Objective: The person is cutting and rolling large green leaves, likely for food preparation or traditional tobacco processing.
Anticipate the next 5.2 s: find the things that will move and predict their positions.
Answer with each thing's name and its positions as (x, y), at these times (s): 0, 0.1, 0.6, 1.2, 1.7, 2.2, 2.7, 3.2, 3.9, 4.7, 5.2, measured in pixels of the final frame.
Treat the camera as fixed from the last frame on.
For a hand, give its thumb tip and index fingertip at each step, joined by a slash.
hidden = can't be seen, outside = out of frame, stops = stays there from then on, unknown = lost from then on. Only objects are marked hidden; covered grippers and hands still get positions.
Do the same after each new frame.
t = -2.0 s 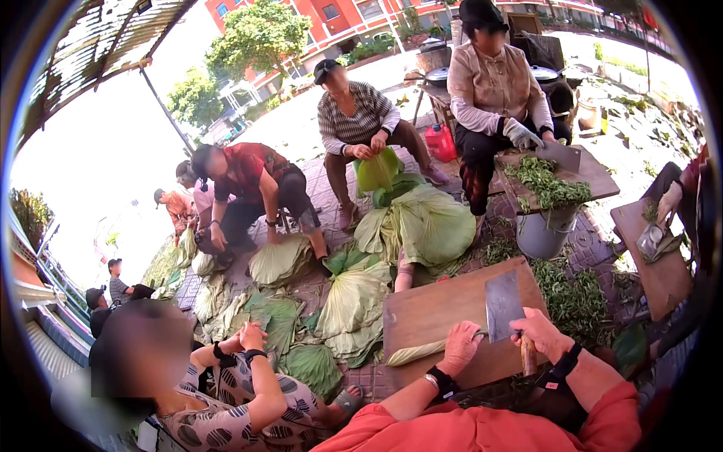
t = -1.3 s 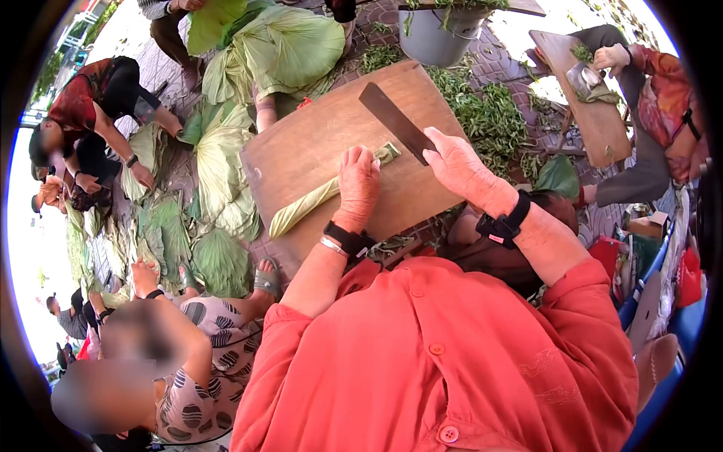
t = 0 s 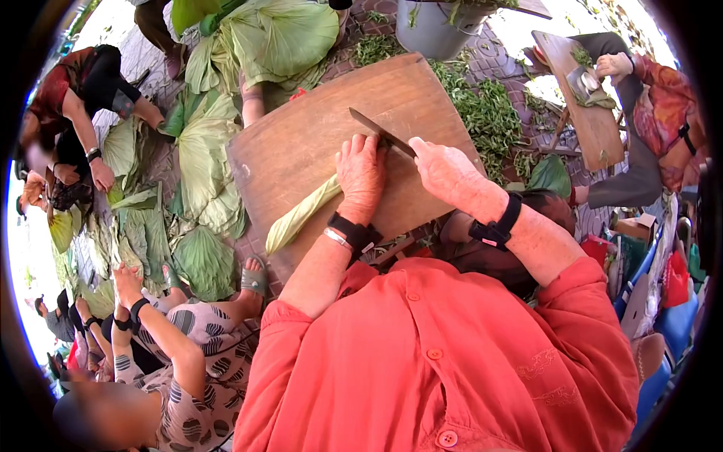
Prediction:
steel cleaver with wooden handle: (386, 134) (384, 134) (374, 115) (380, 132) (390, 123) (368, 126) (380, 138) (372, 120) (360, 127) (356, 138) (353, 126)
rolled pale green leaf: (328, 191) (327, 190) (326, 190) (324, 192) (325, 193) (323, 193) (323, 195) (319, 197) stops
left hand: (381, 150)/(377, 139) (381, 151)/(376, 139) (382, 147)/(378, 143) (380, 148)/(377, 143) (378, 151)/(377, 144) (377, 151)/(376, 145) (373, 154)/(372, 147) (371, 158)/(371, 151) (368, 163)/(370, 154) (363, 166)/(364, 158) (362, 166)/(364, 158)
right hand: (424, 159)/(423, 155) (423, 159)/(422, 155) (408, 136)/(411, 135) (419, 156)/(420, 154) (420, 143)/(426, 143) (404, 151)/(407, 148) (413, 159)/(419, 158) (401, 141)/(406, 139) (394, 151)/(397, 147) (387, 160)/(394, 156) (388, 151)/(389, 145)

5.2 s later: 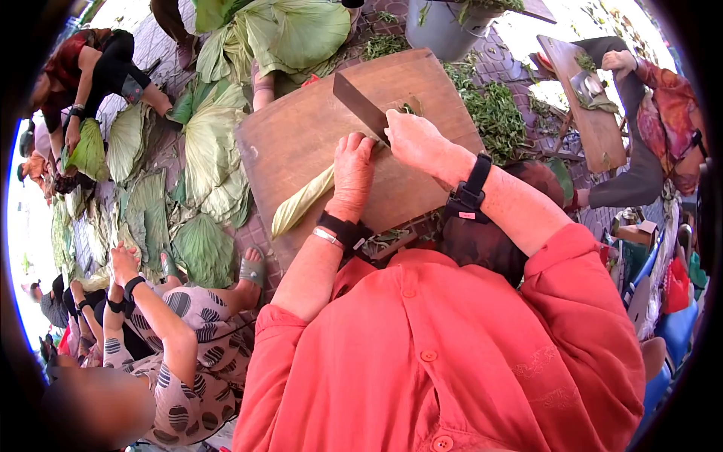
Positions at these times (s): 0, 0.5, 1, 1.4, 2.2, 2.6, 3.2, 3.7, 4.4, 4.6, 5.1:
steel cleaver with wooden handle: (364, 110) (363, 128) (366, 116) (352, 125) (347, 125) (356, 125) (345, 122) (341, 134) (342, 139) (334, 127) (344, 143)
rolled pale green leaf: (322, 183) (321, 184) (319, 187) (318, 187) (316, 189) (313, 189) (312, 190) stops
left hand: (371, 150)/(373, 143) (368, 151)/(370, 143) (365, 154)/(367, 146) (364, 156)/(365, 147) (363, 159)/(364, 149) (359, 159)/(359, 150) (356, 164)/(358, 155) (356, 164)/(356, 155) (352, 167)/(352, 156) stops
right hand: (396, 136)/(398, 130) (401, 153)/(402, 147) (398, 139)/(402, 134) (387, 152)/(389, 146) (375, 148)/(383, 144) (387, 148)/(393, 142) (378, 145)/(380, 138) (369, 156)/(378, 151) (378, 162)/(380, 156) (368, 150)/(370, 144) (374, 166)/(383, 159)

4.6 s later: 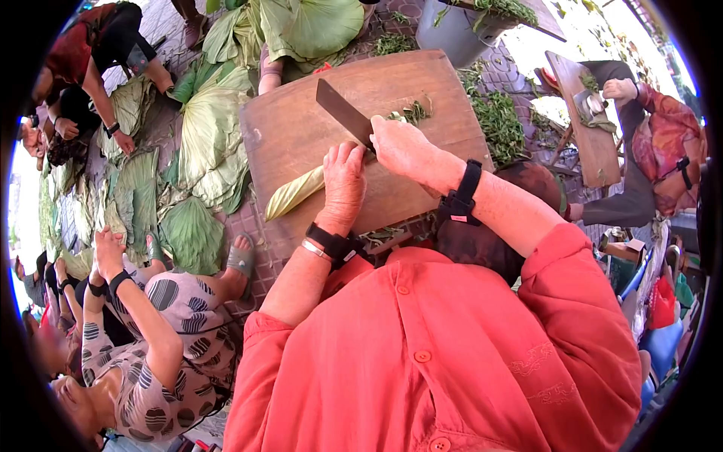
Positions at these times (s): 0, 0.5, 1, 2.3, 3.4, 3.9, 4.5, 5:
steel cleaver with wooden handle: (348, 114) (357, 132) (354, 123) (377, 118) (374, 114) (371, 125) (361, 113) (342, 115)
rolled pale green leaf: (314, 180) (313, 180) (313, 182) (331, 173) (331, 172) (327, 176) stops
left hand: (361, 161)/(363, 148) (358, 159)/(359, 148) (356, 163)/(357, 152) (368, 145)/(371, 135) (367, 146)/(370, 139) (364, 145)/(367, 138) stops
right hand: (381, 141)/(383, 136) (386, 158)/(395, 152) (386, 149)/(392, 144) (414, 143)/(415, 140) (406, 140)/(408, 136) (412, 151)/(415, 148) (390, 137)/(400, 134) (376, 142)/(382, 137)

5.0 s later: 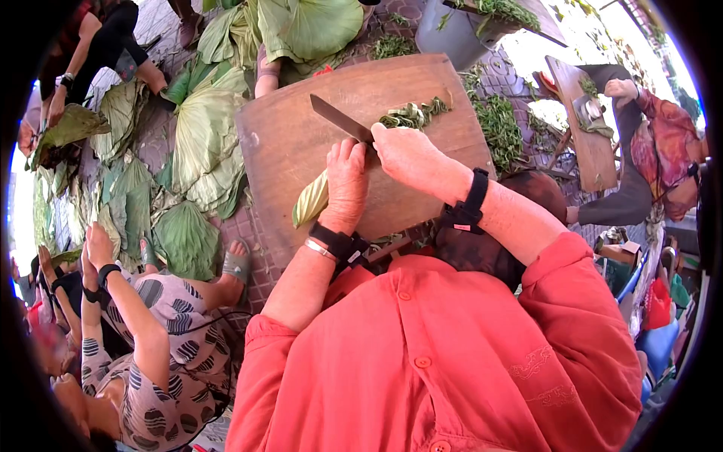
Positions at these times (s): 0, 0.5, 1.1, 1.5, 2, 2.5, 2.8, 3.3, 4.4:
steel cleaver with wooden handle: (345, 121) (363, 132) (356, 125) (344, 123) (359, 137) (345, 121) (348, 137) (350, 119) (338, 125)
left hand: (364, 156)/(366, 147) (361, 156)/(361, 147) (357, 161)/(359, 150) (357, 161)/(359, 151) (355, 161)/(354, 152) (352, 165)/(356, 155) (350, 164)/(350, 155) (358, 174)/(356, 161) (350, 170)/(351, 164)
right hand: (380, 150)/(386, 144) (398, 156)/(403, 153) (388, 150)/(396, 147) (373, 150)/(381, 144) (391, 162)/(398, 158) (372, 144)/(379, 140) (377, 162)/(387, 155) (369, 140)/(380, 138) (361, 146)/(371, 142)

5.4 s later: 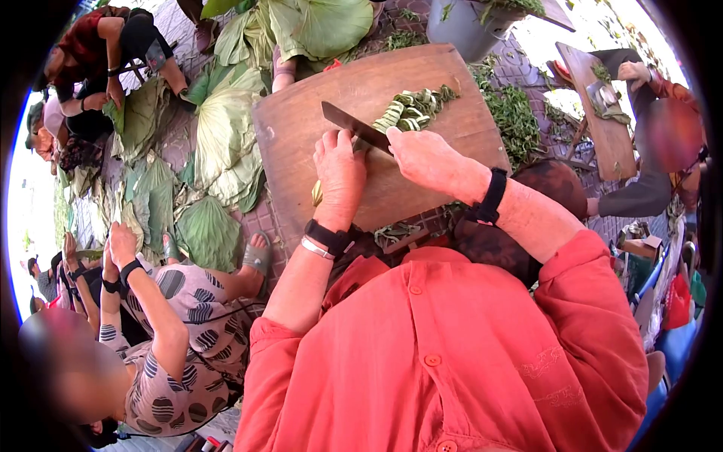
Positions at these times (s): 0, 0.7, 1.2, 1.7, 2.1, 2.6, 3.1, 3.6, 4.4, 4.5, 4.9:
steel cleaver with wooden handle: (359, 129) (354, 127) (340, 124) (351, 116) (358, 128) (363, 130) (372, 136) (380, 135) stops
rolled pale green leaf: (334, 171) (338, 159) (341, 154) (346, 158) stops
left hand: (357, 153)/(350, 134) (344, 173)/(356, 149) (351, 169)/(357, 150) (354, 169)/(357, 151) stops
right hand: (400, 152)/(399, 146) (388, 147)/(396, 140) (386, 145)/(386, 141) (380, 135)/(386, 130) (393, 147)/(398, 139) (399, 157)/(404, 146) (405, 158)/(407, 146) (417, 154)/(420, 141) stops

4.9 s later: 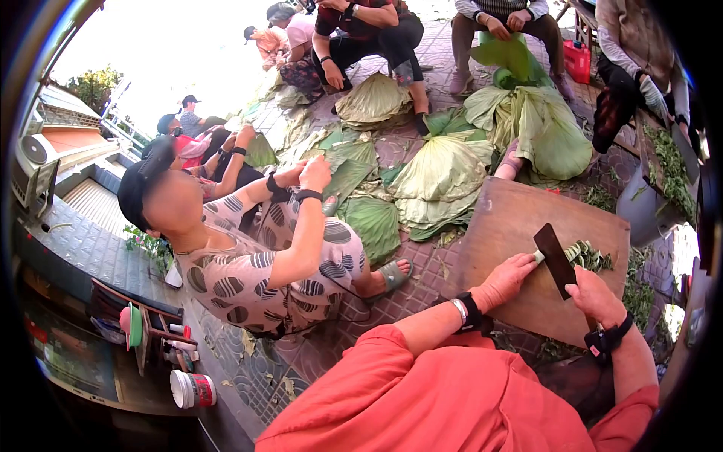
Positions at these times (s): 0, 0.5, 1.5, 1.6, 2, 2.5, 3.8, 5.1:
steel cleaver with wooden handle: (556, 259) (555, 260) (556, 261) (556, 261) (556, 260) (559, 261) (544, 247) (540, 237)
right hand: (569, 289)/(575, 279) (568, 291)/(575, 281) (568, 290)/(576, 281) (569, 290)/(577, 280) (569, 288)/(576, 279) (571, 286)/(578, 280) (564, 280)/(566, 274) (558, 265)/(562, 261)

